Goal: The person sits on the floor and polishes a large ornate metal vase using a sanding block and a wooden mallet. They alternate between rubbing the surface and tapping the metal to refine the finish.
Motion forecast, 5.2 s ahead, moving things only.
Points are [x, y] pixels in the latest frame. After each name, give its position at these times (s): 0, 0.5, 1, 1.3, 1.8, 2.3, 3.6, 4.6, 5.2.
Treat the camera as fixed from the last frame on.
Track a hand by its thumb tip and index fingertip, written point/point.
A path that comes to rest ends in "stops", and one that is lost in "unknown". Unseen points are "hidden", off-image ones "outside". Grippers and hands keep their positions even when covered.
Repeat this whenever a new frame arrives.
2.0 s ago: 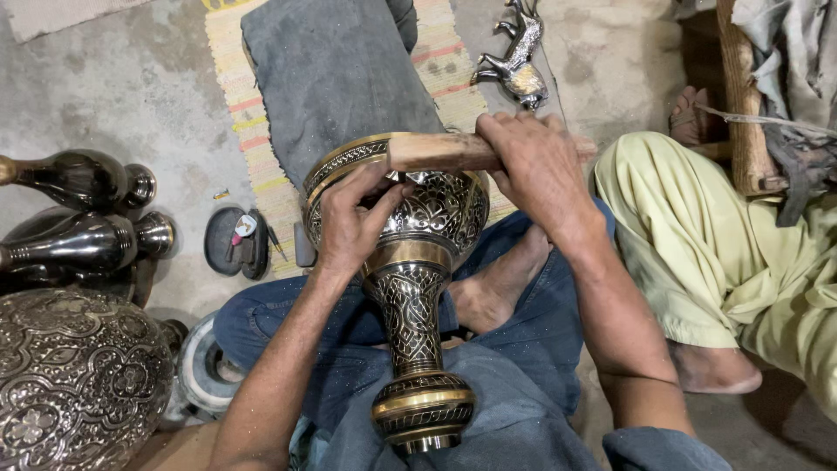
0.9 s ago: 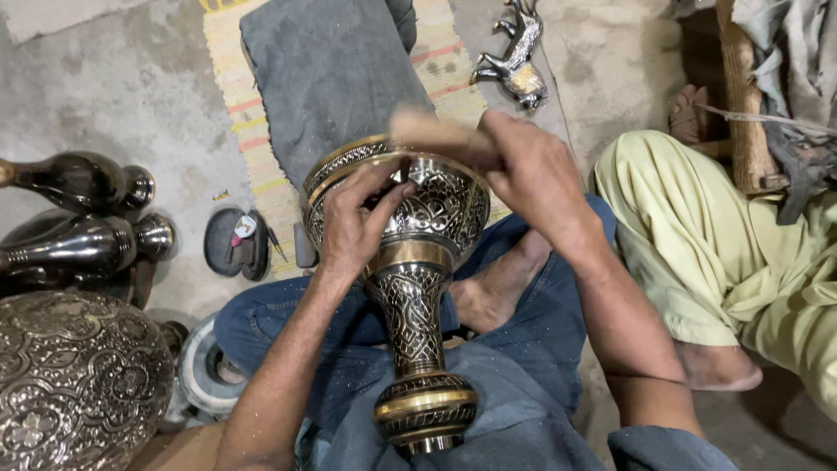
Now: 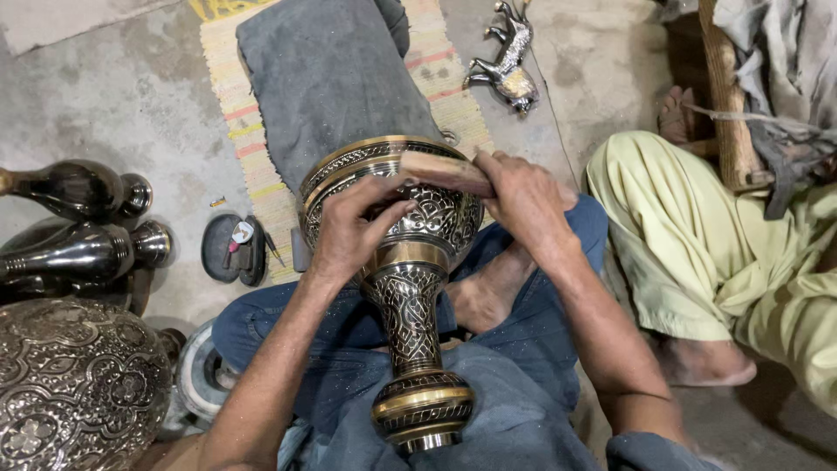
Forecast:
wooden mallet stick: [481, 181] [493, 169] [501, 164] [490, 182] [497, 172] [491, 189] [491, 191] stops
right hand: [486, 193]/[485, 160] [500, 182]/[504, 160] [493, 191]/[504, 169] [499, 194]/[504, 170] [493, 196]/[505, 170] [502, 203]/[505, 177] [500, 206]/[502, 177] [506, 204]/[507, 180] [506, 211]/[506, 180]

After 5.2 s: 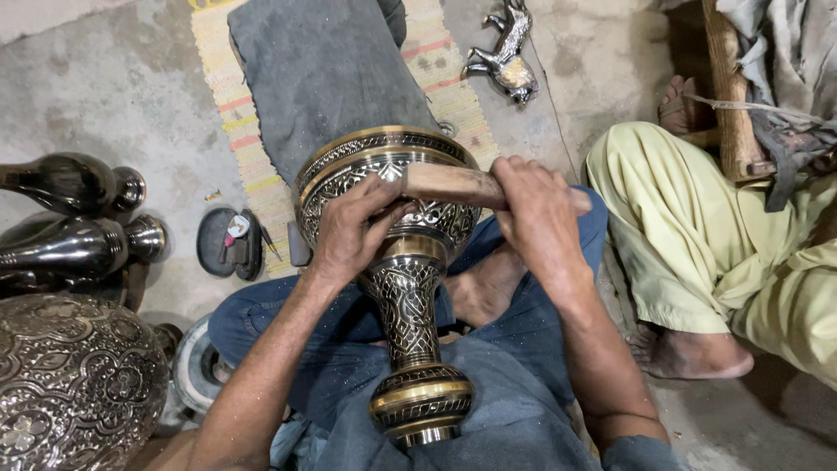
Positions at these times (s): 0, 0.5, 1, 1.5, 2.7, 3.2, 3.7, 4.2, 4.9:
wooden mallet stick: [492, 188] [485, 189] [495, 181] [500, 175] [502, 186] [507, 188] [493, 304] [501, 327] [492, 341]
gray sanding block: [298, 243] [298, 243] [298, 243] [298, 243] [298, 243] [298, 243] [298, 243] [297, 234] [357, 204]
small metal chisel: hidden [411, 196] [406, 202] [414, 197] [419, 201] [420, 201] [266, 208] hidden hidden
left hand: [409, 209]/[408, 180] [414, 215]/[411, 184] [409, 217]/[409, 187] [409, 217]/[411, 186] [414, 217]/[416, 190] [415, 217]/[418, 186] [265, 208]/[259, 208] [320, 232]/[293, 229] [381, 211]/[340, 200]
right hand: [504, 204]/[503, 171] [494, 205]/[496, 176] [497, 190]/[501, 168] [502, 202]/[504, 166] [507, 206]/[510, 176] [516, 209]/[517, 182] [515, 351]/[510, 304] [536, 304]/[539, 269] [427, 235]/[421, 205]

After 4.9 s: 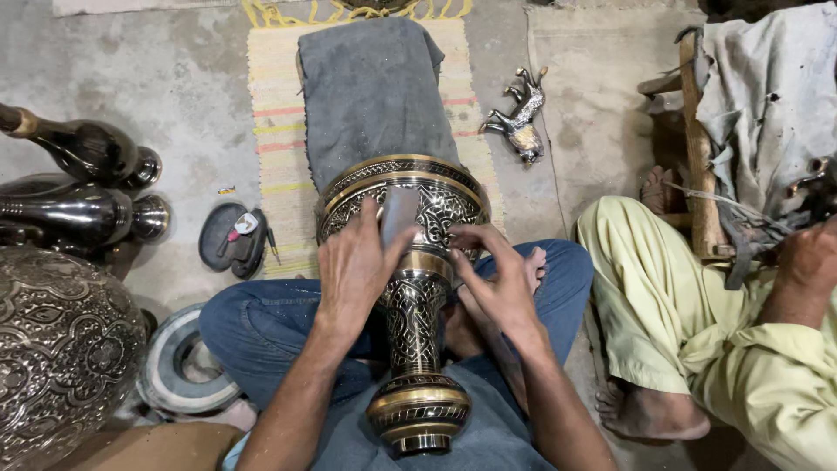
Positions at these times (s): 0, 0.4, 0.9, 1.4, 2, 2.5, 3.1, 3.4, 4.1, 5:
small metal chisel: hidden [415, 250] [415, 249] [414, 249] [414, 250] [416, 252] [416, 252] [416, 254] [379, 225] hidden
left hand: [411, 230]/[372, 215] [411, 264]/[414, 242] [406, 260]/[409, 246] [403, 257]/[414, 248] [404, 258]/[414, 248] [407, 260]/[415, 251] [406, 261]/[417, 253] [408, 263]/[416, 253] [370, 235]/[371, 225] [380, 231]/[386, 208]
right hand: [453, 255]/[453, 228] [424, 253]/[420, 237] [426, 252]/[424, 240] [427, 251]/[425, 241] [425, 255]/[424, 243] [425, 255]/[424, 243] [426, 257]/[425, 245] [426, 258]/[424, 245] [414, 267]/[407, 182] [387, 243]/[413, 169]

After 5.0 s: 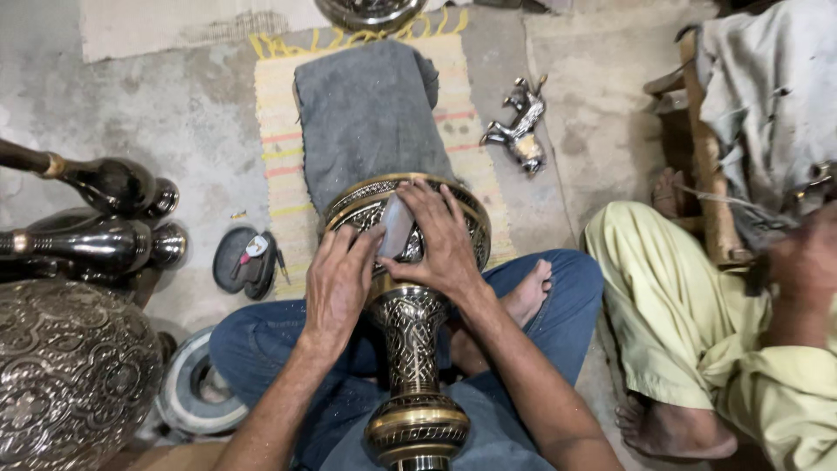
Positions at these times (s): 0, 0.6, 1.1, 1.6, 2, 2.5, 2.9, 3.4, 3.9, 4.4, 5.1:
right hand: [380, 261]/[401, 186] [380, 259]/[398, 186] [377, 260]/[396, 189] [377, 262]/[394, 188] [378, 264]/[395, 192] [380, 269]/[393, 194] stops

